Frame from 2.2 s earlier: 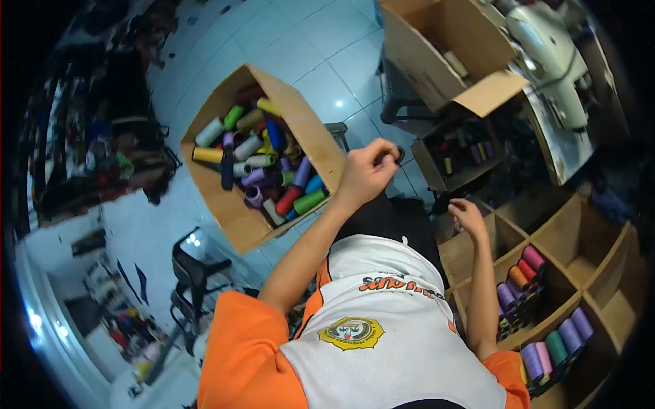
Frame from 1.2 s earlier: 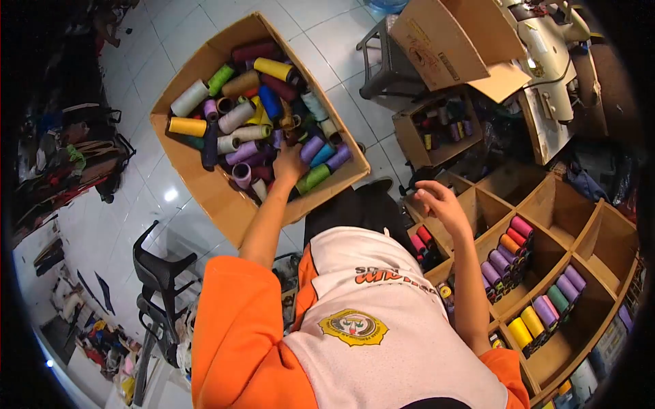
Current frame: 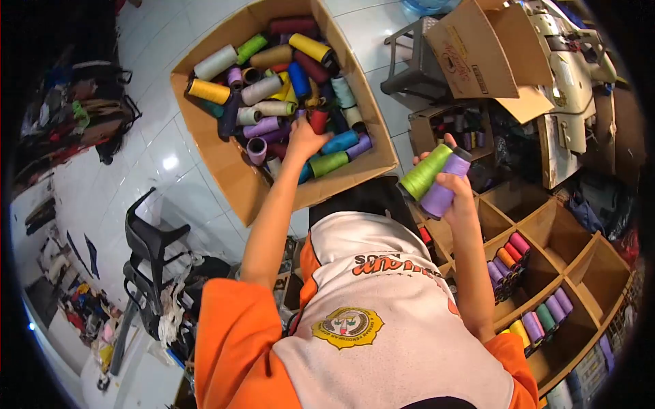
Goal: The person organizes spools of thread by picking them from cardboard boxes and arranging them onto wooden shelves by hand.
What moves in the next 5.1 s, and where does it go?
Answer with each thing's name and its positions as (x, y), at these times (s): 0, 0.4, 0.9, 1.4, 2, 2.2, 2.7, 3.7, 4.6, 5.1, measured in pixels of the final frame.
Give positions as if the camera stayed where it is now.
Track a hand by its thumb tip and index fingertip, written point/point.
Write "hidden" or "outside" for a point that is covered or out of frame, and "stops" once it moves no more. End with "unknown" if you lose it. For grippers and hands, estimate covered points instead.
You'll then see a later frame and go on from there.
large lavender thread spool: (445, 184) (467, 210) (466, 242) (483, 239) (495, 282) (512, 310) (559, 328) (545, 319) stops
lime green thread spool: (425, 172) (453, 197) (462, 228) (481, 223) (500, 269) (481, 255) (532, 259) (547, 222) (506, 267) (522, 267)
red thread spool: (318, 122) (358, 123) (367, 118) (384, 109) (507, 244) (511, 256) (543, 277) (558, 234) (554, 202) (553, 209)
turquoise thread spool: (340, 142) (345, 145) (354, 149) (368, 156) (481, 250) (489, 257) (551, 266) (566, 221) (565, 207) (566, 212)
left hand: (332, 135)/(305, 114) (355, 155)/(347, 114) (354, 138)/(350, 117) (379, 143)/(371, 102) (495, 241)/(486, 236) (499, 243)/(491, 251) (554, 257)/(544, 261) (566, 217)/(553, 222) (559, 202)/(553, 191) (560, 209)/(553, 201)
right hand: (441, 178)/(446, 135) (468, 201)/(476, 173) (470, 234)/(482, 214) (485, 237)/(500, 199) (510, 279)/(515, 253) (528, 305)/(531, 292) (562, 329)/(564, 332) (570, 264)/(567, 262) (502, 268)/(505, 275) (520, 259)/(524, 267)

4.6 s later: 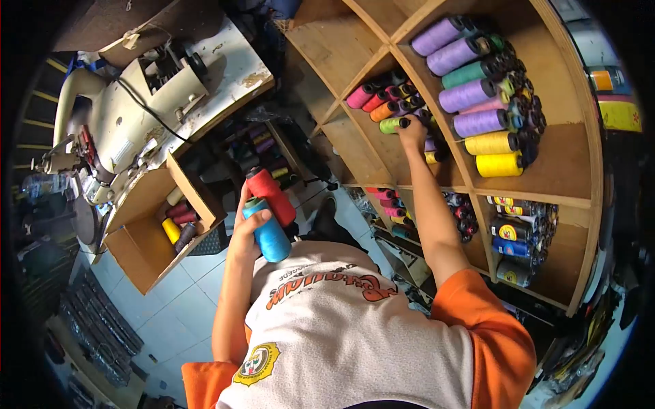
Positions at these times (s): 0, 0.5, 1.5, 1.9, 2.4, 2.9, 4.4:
red thread spool: (271, 196) (282, 197) (408, 137) stops
turquoise thread spool: (267, 230) (271, 230) (288, 227) (318, 214) (350, 204) (417, 160) (412, 170)
left hand: (266, 215)/(259, 175) (274, 216)/(272, 171) (300, 212)/(303, 175) (339, 218)/(322, 154) (354, 225)/(351, 155) (319, 215)/(302, 154) (293, 366)/(280, 371)
right hand: (394, 127)/(404, 117) (376, 129)/(387, 115) (408, 137)/(417, 127) (370, 173)/(366, 165) (356, 209)/(357, 202) (423, 151)/(430, 148) (322, 269)/(324, 265)

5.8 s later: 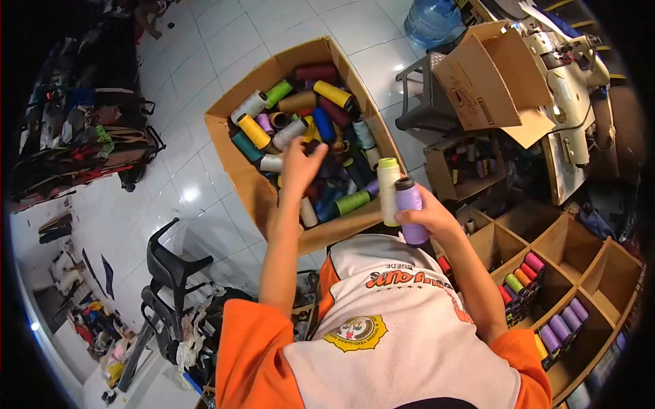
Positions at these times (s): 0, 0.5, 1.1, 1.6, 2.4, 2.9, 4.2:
lavender thread spool: (411, 212) (449, 217) (453, 214) (451, 219) (458, 226) (460, 225) (456, 221)
cream thread spool with green core: (390, 191) (435, 194) (441, 192) (440, 197) (450, 204) (451, 203) (444, 199)
royal blue thread spool: (323, 125) (323, 125) (323, 125) (323, 125) (323, 125) (319, 107) (344, 88)
tangled yellow thread spool: (310, 130) (310, 130) (310, 130) (310, 130) (310, 130) (332, 129) (348, 119)
dark navy thread spool: (311, 147) (335, 169) hidden hidden hidden hidden hidden
left hand: (324, 145)/(300, 137) (316, 140)/(305, 132) (314, 141)/(315, 136) (310, 113)/(305, 111) (348, 116)/(312, 122) (330, 110)/(328, 113) (348, 82)/(323, 88)
right hand: (399, 217)/(391, 179) (440, 214)/(436, 190) (445, 212)/(440, 190) (443, 217)/(441, 191) (451, 224)/(450, 200) (453, 222)/(451, 198) (449, 217)/(446, 200)

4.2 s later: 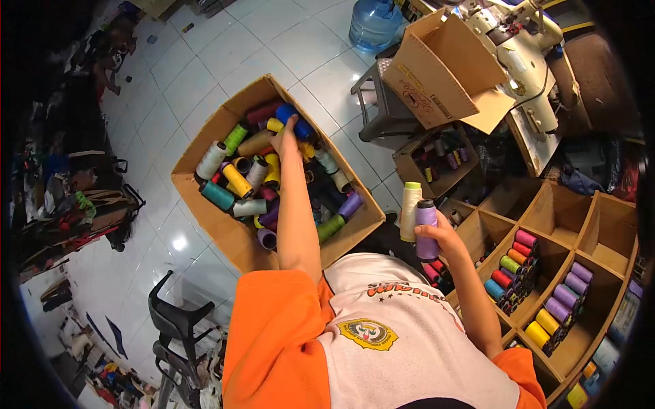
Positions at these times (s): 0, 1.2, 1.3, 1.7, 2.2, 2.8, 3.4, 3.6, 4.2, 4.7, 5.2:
lavender thread spool: (427, 230) (381, 250) (385, 258) (467, 311) (521, 314) (504, 291) (502, 292) (497, 292) (494, 290) (526, 286) (526, 286)
cream thread spool with green core: (410, 212) (351, 212) (360, 200) (435, 292) (490, 303) (518, 300) (555, 243) (558, 230) (556, 218) (567, 235) (529, 280)
royal blue thread spool: (295, 122) (319, 220) (340, 234) (409, 283) (494, 288) (530, 284) (566, 225) (569, 213) (566, 201) (559, 214) (563, 207)
yellow thread spool with black core: (276, 126) (321, 162) (336, 163) (433, 222) (488, 257) (517, 266) (547, 224) (549, 213) (548, 202) (541, 217) (540, 211)
tangled yellow thread spool: (305, 150) (345, 231) hidden hidden hidden hidden hidden hidden hidden hidden (527, 213)
left hand: (297, 115)/(276, 124) (290, 221)/(317, 180) (320, 237)/(342, 185) (385, 265)/(431, 213) (479, 254)/(486, 261) (510, 258)/(515, 271) (554, 194)/(538, 234) (558, 183)/(539, 223) (555, 172)/(539, 211) (551, 198)/(536, 213) (551, 190)/(541, 209)
right hand: (417, 229)/(413, 211) (361, 250)/(359, 183) (367, 258)/(372, 186) (443, 316)/(440, 278) (508, 315)/(508, 281) (498, 291)/(507, 291) (506, 296)/(504, 298) (502, 300)/(499, 301) (495, 295)/(496, 300) (557, 233)/(554, 229) (523, 286)/(525, 290)

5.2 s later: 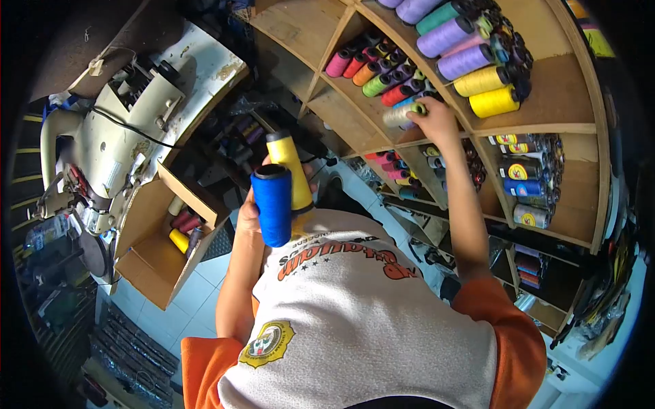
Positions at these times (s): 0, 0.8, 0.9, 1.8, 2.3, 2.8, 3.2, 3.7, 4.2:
cream thread spool with green core: (403, 116) (399, 110) (397, 110) (403, 130) stops
royal blue thread spool: (273, 206) (273, 211) (272, 211) (273, 213) (288, 202) (304, 168) (395, 114) stops
yellow thread spool with black core: (290, 172) (285, 176) (283, 176) (284, 178) (293, 160) (279, 139) (263, 156) (256, 161) (313, 165)
tangled yellow thread spool: (299, 225) (302, 225) (301, 226) (279, 207) (267, 196) (282, 191) (266, 200) (260, 205) (289, 183)
left hand: (252, 212)/(287, 151) (254, 215)/(290, 162) (252, 216)/(289, 163) (256, 220)/(282, 161) (273, 209)/(287, 153) (288, 173)/(279, 139) (262, 176)/(258, 151) (255, 184)/(249, 157) (307, 193)/(302, 153)
right hand: (409, 114)/(416, 102) (407, 108)/(411, 99) (406, 108)/(409, 101) (410, 121)/(416, 114) (333, 167)/(322, 139) (301, 203)/(320, 158) (396, 114)/(405, 102) (402, 116)/(408, 109) (310, 161)/(307, 142)

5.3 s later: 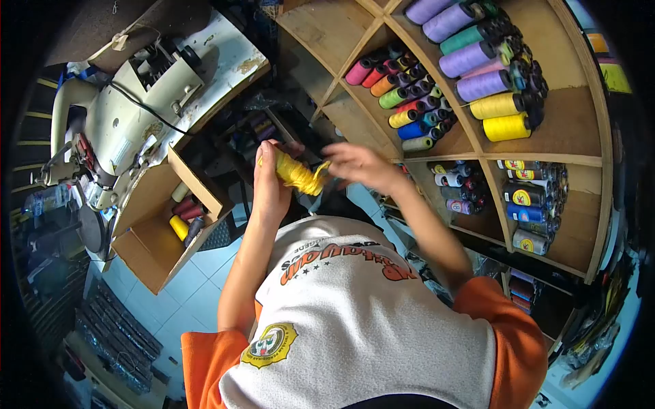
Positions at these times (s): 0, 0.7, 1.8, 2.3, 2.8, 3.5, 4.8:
tangled yellow thread spool: (294, 172) (378, 115) (366, 86) stops
green thread spool: hidden hidden hidden hidden hidden (333, 310) (313, 364)
left hand: (263, 144)/(281, 144) (267, 148)/(273, 150) (256, 170)/(252, 165) (250, 176)/(244, 171) (227, 228)/(224, 217) (336, 345)/(330, 349) (312, 369)/(298, 354)
right hand: (333, 168)/(324, 154) (389, 118)/(393, 106) (369, 86)/(375, 76) (372, 82)/(373, 74) (339, 90)/(339, 85) (332, 214)/(324, 213) (391, 138)/(392, 125)

